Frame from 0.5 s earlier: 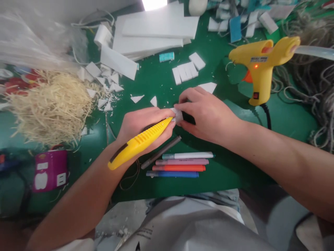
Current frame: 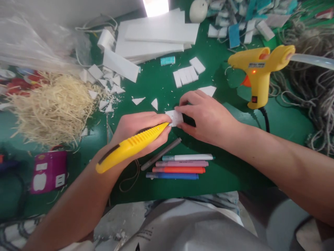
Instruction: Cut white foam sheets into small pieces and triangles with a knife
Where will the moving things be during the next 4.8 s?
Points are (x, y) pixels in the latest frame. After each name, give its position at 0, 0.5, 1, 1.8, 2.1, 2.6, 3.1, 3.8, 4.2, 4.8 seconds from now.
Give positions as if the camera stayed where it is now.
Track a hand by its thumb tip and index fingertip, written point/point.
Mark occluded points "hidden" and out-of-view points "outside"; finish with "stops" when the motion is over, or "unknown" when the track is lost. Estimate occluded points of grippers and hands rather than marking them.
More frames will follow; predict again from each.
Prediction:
yellow utility knife: (134, 146) (121, 143) (137, 139) (136, 151) (122, 145) (128, 142) (148, 145) (122, 143) (128, 97) (104, 134)
small white foam piece: (174, 118) (174, 118) (176, 118) (179, 115) (178, 115) (172, 112) (172, 110) (171, 111) (179, 107) (207, 82)
left hand: (167, 125)/(171, 126) (161, 120)/(166, 118) (169, 122)/(171, 118) (167, 128)/(172, 126) (163, 122)/(166, 118) (151, 104)/(159, 103) (166, 111)/(162, 113) (159, 111)/(158, 114) (129, 90)/(123, 82) (133, 107)/(131, 87)
right hand: (180, 121)/(176, 119) (180, 121)/(176, 119) (180, 121)/(175, 117) (184, 120)/(180, 117) (184, 119)/(180, 114) (179, 116)/(170, 104) (179, 114)/(170, 98) (175, 111)/(167, 92) (183, 109)/(174, 97) (213, 78)/(204, 65)

